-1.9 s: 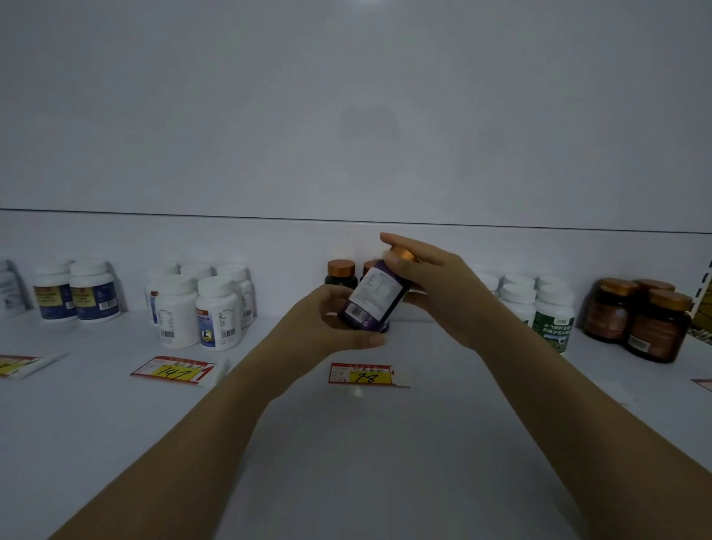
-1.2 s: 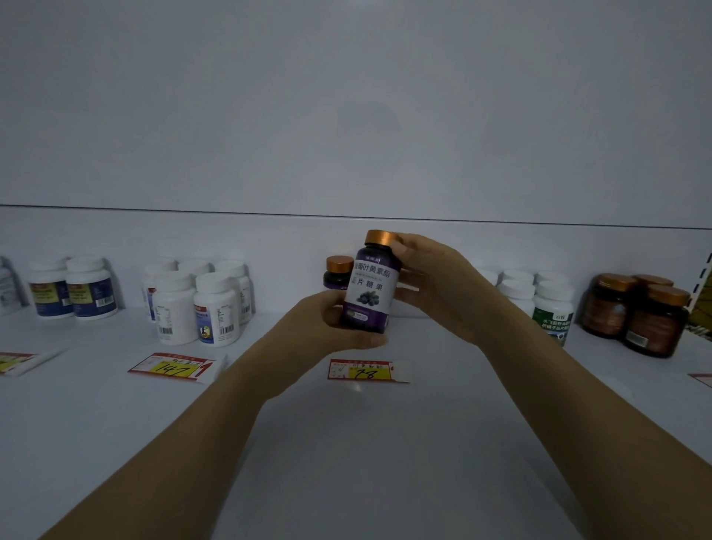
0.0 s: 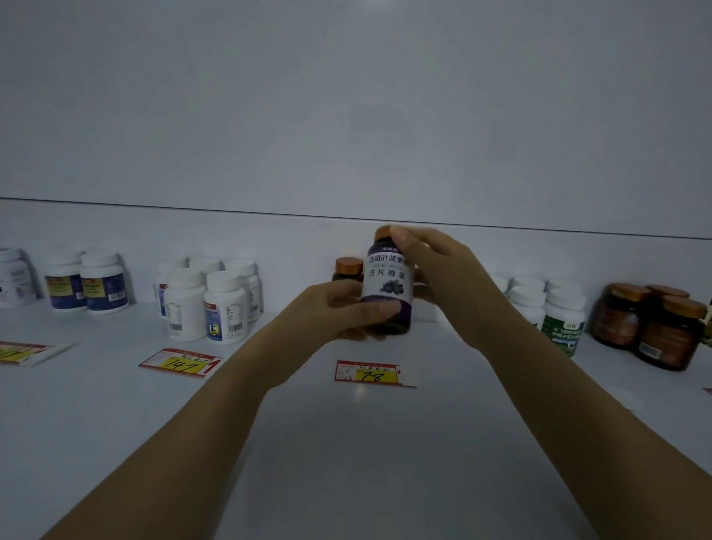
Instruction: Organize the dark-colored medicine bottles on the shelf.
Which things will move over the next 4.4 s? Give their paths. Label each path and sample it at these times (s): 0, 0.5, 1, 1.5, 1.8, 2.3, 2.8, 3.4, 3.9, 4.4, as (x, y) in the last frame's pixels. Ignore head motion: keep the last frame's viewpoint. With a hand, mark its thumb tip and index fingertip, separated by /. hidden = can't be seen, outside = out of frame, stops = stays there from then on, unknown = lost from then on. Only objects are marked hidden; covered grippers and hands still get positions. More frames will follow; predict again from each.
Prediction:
dark purple bottle with orange cap: (388, 281) (386, 303) (398, 301) (414, 300) stops
white bottle with green label: (526, 307) (526, 307) (526, 307) (526, 307) (526, 307) (526, 307) (561, 331) (605, 325) (638, 326) (620, 333)
left hand: (393, 307)/(391, 292) (389, 308)/(394, 314) (387, 339)/(384, 311) (329, 343)/(315, 319) (329, 344)/(315, 319) (358, 320)/(345, 309) (509, 357)/(478, 326) (559, 364)/(527, 319) (587, 363)/(552, 323) (569, 369)/(533, 317)
right hand: (391, 232)/(383, 239) (389, 253)/(385, 274) (399, 261)/(407, 254) (412, 274)/(416, 259) (413, 277)/(419, 258) (519, 257)/(506, 244) (522, 308)/(507, 292) (548, 286)/(541, 269) (569, 273)/(557, 274) (560, 306)/(547, 281)

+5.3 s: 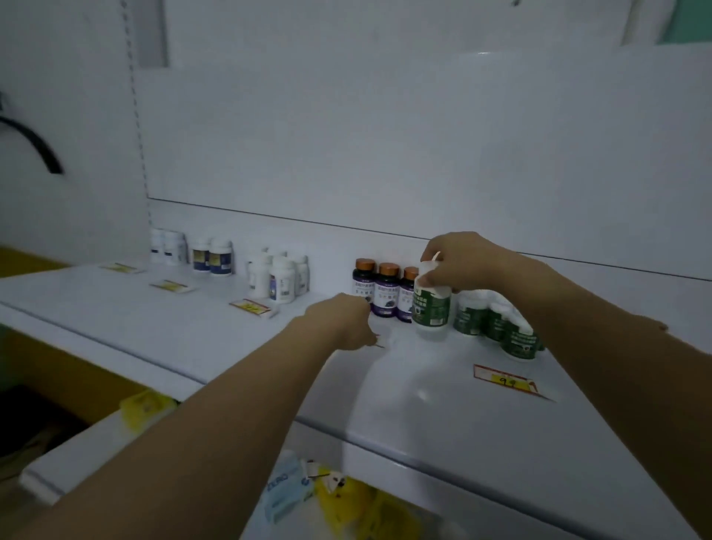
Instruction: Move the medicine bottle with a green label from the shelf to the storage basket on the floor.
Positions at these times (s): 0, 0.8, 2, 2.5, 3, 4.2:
white bottle with green label: (432, 298) outside outside (51, 370) (98, 451) (42, 388)
left hand: (376, 334)/(357, 332) outside outside (17, 384)/(17, 389) (61, 457)/(66, 454) (40, 368)/(41, 369)
right hand: (413, 278)/(419, 259) outside outside (57, 371)/(63, 368) (99, 451)/(106, 446) (83, 357)/(90, 351)

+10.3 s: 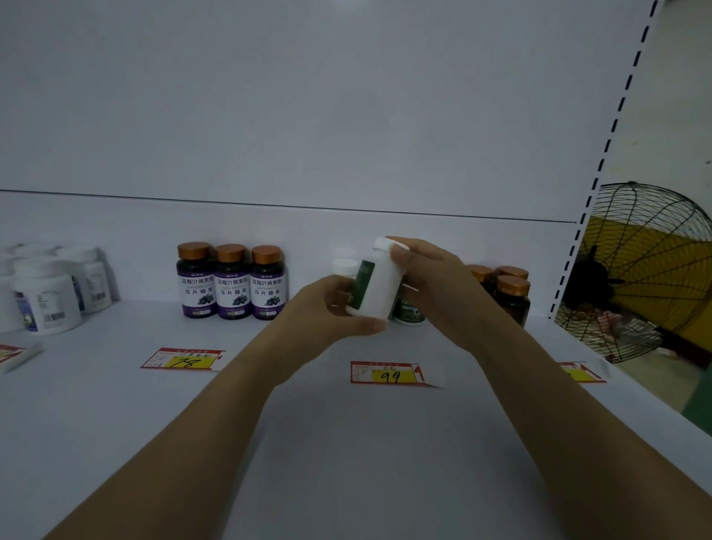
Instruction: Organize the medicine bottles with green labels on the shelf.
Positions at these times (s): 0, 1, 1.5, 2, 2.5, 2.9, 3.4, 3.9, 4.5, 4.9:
white bottle with green label: (376, 283) (365, 285) (380, 296) (376, 294) (385, 290) (400, 304) (398, 312) stops
white bottle with green label: (345, 271) (345, 271) (345, 271) (345, 271) (345, 271) (345, 271) (345, 271) (337, 288) (354, 281) (352, 287)
left hand: (387, 321)/(370, 281) (372, 322)/(360, 276) (380, 302)/(381, 304) (377, 318)/(376, 298) (358, 325)/(346, 293) (341, 342)/(324, 315) (343, 342)/(324, 316) (343, 340)/(323, 314) (374, 321)/(355, 293) (391, 336)/(374, 294)
right hand: (391, 248)/(378, 242) (368, 286)/(362, 246) (379, 257)/(364, 275) (378, 267)/(363, 264) (384, 282)/(387, 259) (397, 290)/(407, 269) (339, 245)/(343, 222) (321, 258)/(330, 245) (357, 227)/(363, 235) (357, 241)/(344, 239)

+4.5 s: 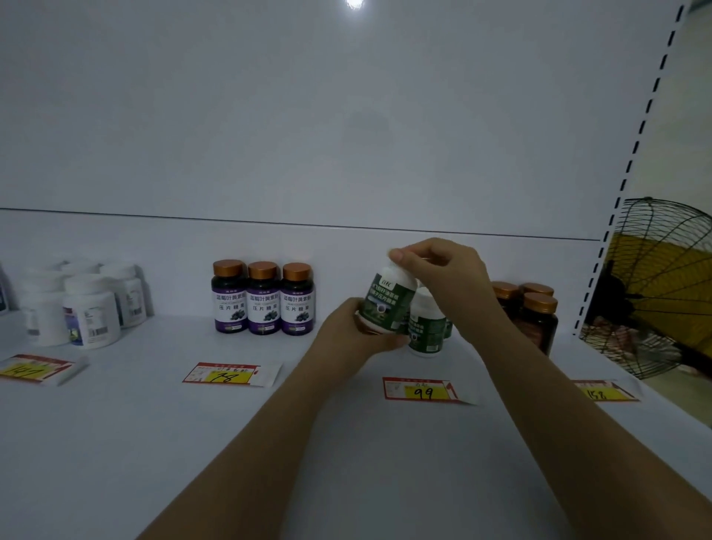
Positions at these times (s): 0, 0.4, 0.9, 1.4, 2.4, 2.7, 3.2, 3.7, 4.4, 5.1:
white bottle with green label: (388, 298) (390, 306) (397, 304) (400, 305) (410, 297) (409, 294) (406, 293) (408, 294) (390, 290) (400, 305)
left hand: (407, 338)/(386, 310) (425, 353)/(405, 311) (426, 347)/(399, 308) (429, 346)/(401, 310) (420, 335)/(394, 303) (417, 332)/(395, 300) (413, 337)/(385, 298) (416, 330)/(405, 305) (396, 329)/(381, 284) (410, 339)/(393, 309)
right hand: (392, 247)/(395, 255) (392, 261)/(378, 258) (406, 254)/(388, 258) (395, 255)/(393, 259) (404, 258)/(401, 254) (406, 257)/(395, 254) (400, 258)/(394, 258) (408, 268)/(396, 267) (388, 286)/(384, 246) (394, 269)/(393, 270)

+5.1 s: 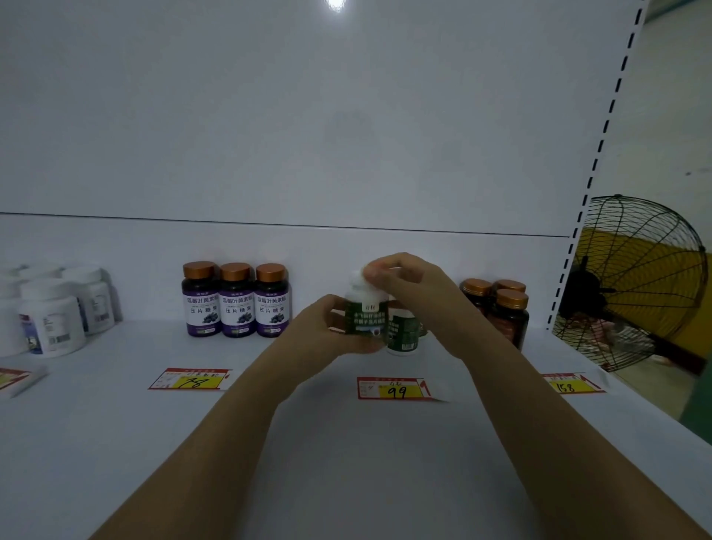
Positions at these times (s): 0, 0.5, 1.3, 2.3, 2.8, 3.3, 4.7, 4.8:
white bottle with green label: (367, 305) (353, 301) (341, 294) stops
white bottle with green label: (377, 321) (377, 321) (375, 307) (372, 305) (372, 309) (372, 309) (371, 297) (371, 298)
left hand: (383, 338)/(366, 308) (345, 352)/(333, 332) (340, 353)/(328, 330) (377, 344)/(375, 324) (376, 347)/(376, 325) (376, 348)/(374, 322) (383, 332)/(374, 304) (382, 331)/(372, 304)
right hand: (365, 268)/(366, 270) (348, 276)/(351, 260) (367, 283)/(371, 271) (382, 260)/(369, 263) (381, 265)/(367, 266) (372, 263)/(368, 266) (372, 256)/(365, 247) (372, 256)/(366, 246)

